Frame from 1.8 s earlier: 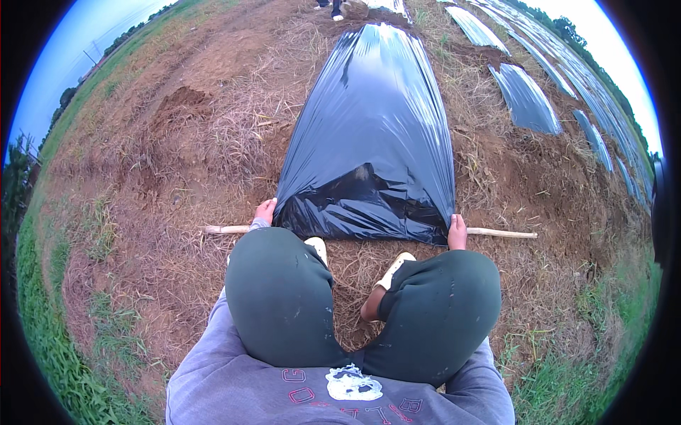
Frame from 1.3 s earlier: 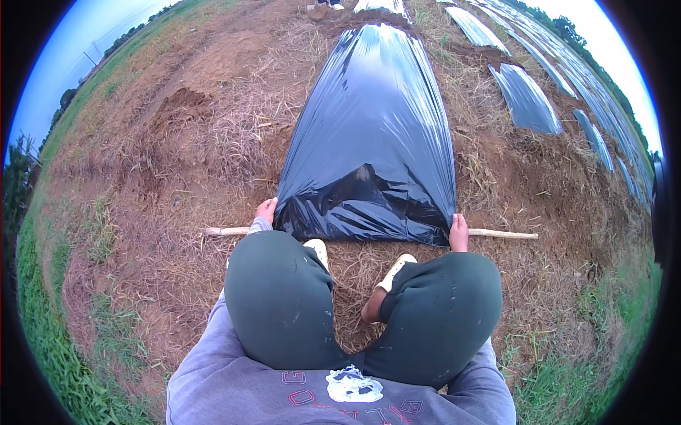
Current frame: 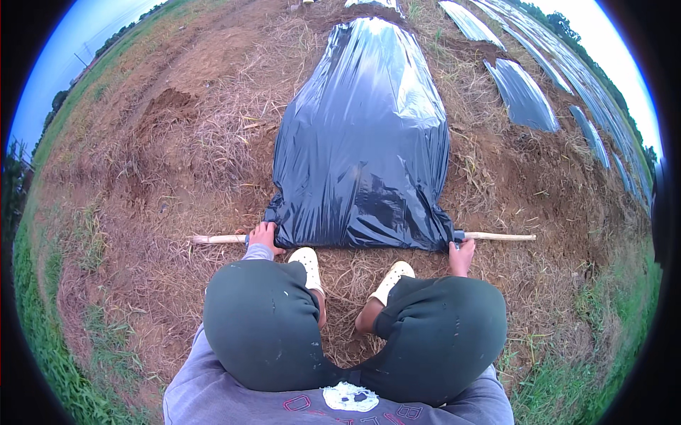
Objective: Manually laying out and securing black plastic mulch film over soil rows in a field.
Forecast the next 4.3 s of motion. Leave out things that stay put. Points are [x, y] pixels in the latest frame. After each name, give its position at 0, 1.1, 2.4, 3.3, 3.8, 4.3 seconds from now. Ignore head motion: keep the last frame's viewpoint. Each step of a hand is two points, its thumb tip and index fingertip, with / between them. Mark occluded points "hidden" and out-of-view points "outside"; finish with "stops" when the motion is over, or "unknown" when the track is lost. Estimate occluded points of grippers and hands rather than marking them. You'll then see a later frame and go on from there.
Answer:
black plastic mulch film: [362, 147] [365, 147] [364, 145] [368, 147] [365, 148] [361, 187]
left hand: [282, 251]/[272, 225] [281, 184]/[268, 183] [257, 220]/[261, 225] [264, 228]/[260, 238] [262, 210]/[255, 211] [272, 150]/[269, 162]
right hand: [450, 245]/[462, 240] [449, 202]/[447, 208] [462, 242]/[457, 242] [448, 246]/[446, 247] [458, 227]/[458, 231] [469, 179]/[466, 193]

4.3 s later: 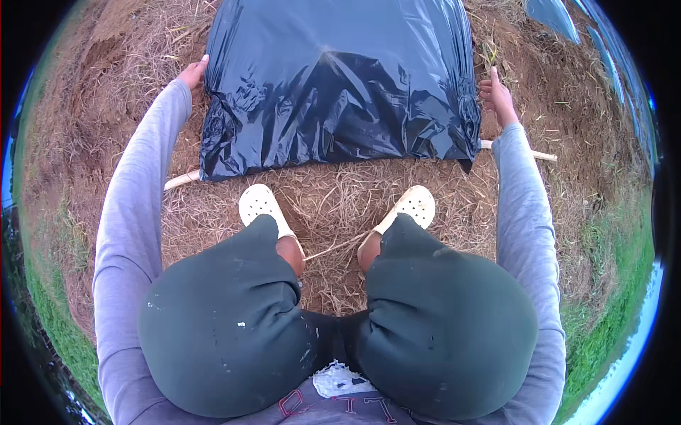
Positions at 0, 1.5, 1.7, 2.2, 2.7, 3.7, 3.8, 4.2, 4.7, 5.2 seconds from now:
black plastic mulch film: [338, 74] outside [326, 15] [333, 4] outside outside [340, 4] [345, 23] [341, 41] [337, 47]
left hand: [208, 55]/[211, 69] [168, 28]/[186, 30] [201, 61]/[214, 68] [215, 78]/[225, 88] [196, 44]/[206, 59] [180, 78]/[193, 80] [191, 86]/[203, 90] [205, 103]/[211, 108] [218, 111]/[223, 116] [233, 100]/[234, 110]
right hand: [488, 70]/[481, 86] [523, 36]/[512, 36] [480, 60]/[473, 64] [461, 74]/[455, 82] [466, 58]/[452, 59] [510, 66]/[499, 77] [495, 78]/[489, 90] [481, 90]/[482, 103] [461, 92]/[463, 103] [449, 90]/[450, 98]

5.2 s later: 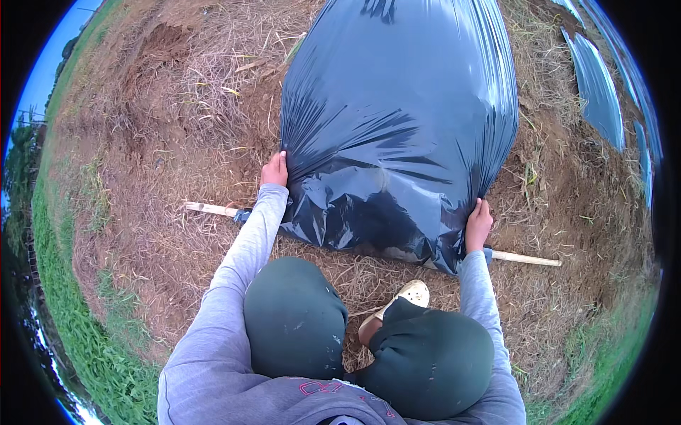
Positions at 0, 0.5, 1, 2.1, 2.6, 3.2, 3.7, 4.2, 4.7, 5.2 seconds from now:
black plastic mulch film: [392, 133] [405, 98] [403, 99] [394, 114] [400, 108] [395, 120] [395, 122] [386, 115] [389, 108] [397, 106]
left hand: [283, 153]/[281, 160] [281, 156]/[280, 159] [280, 154]/[281, 156] [282, 151]/[284, 155] [281, 155]/[282, 159] [280, 153]/[282, 156] [283, 152]/[286, 155] [286, 150]/[292, 154] [288, 149]/[293, 152] [284, 152]/[287, 153]
right hand: [480, 201]/[479, 207] [480, 203]/[478, 210] [483, 202]/[481, 210] [485, 200]/[482, 206] [487, 206]/[484, 212] [489, 205]/[486, 210] [489, 203]/[486, 207] [488, 201]/[489, 198] [490, 199]/[492, 195] [487, 202]/[483, 209]

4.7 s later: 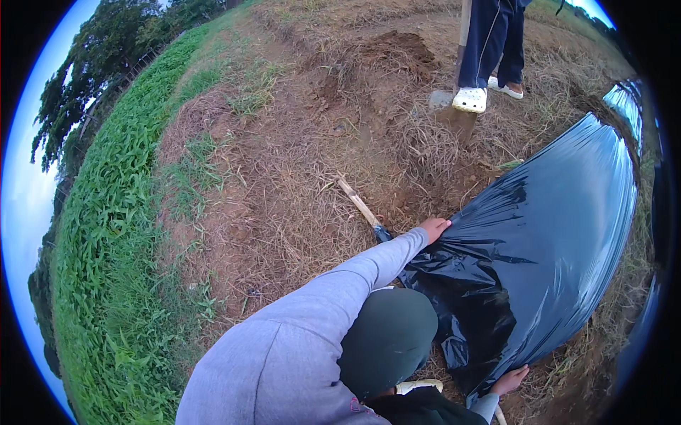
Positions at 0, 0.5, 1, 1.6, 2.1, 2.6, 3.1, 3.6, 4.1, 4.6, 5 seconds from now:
black plastic mulch film: [527, 255] [532, 259] [533, 256] [532, 259] [533, 258] [533, 259] [530, 261] [527, 259] [523, 266] [519, 269] [529, 261]

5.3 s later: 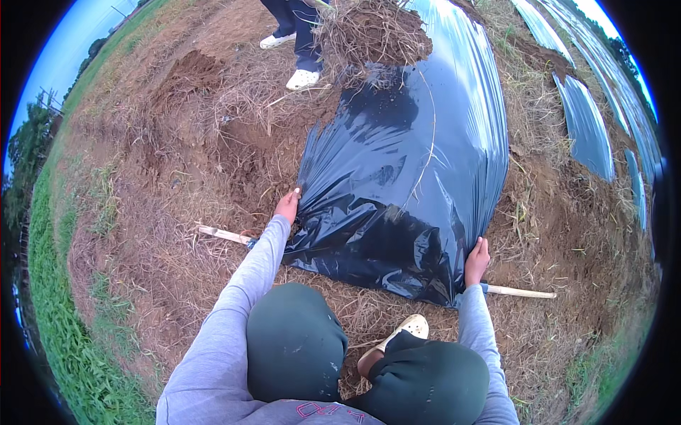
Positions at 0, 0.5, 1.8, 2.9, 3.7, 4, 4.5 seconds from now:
right hand: [482, 238]/[478, 244] [482, 239]/[479, 246] [480, 239]/[477, 246] [476, 240]/[478, 234] [476, 240]/[477, 236] [475, 238]/[477, 232] [477, 237]/[479, 230]

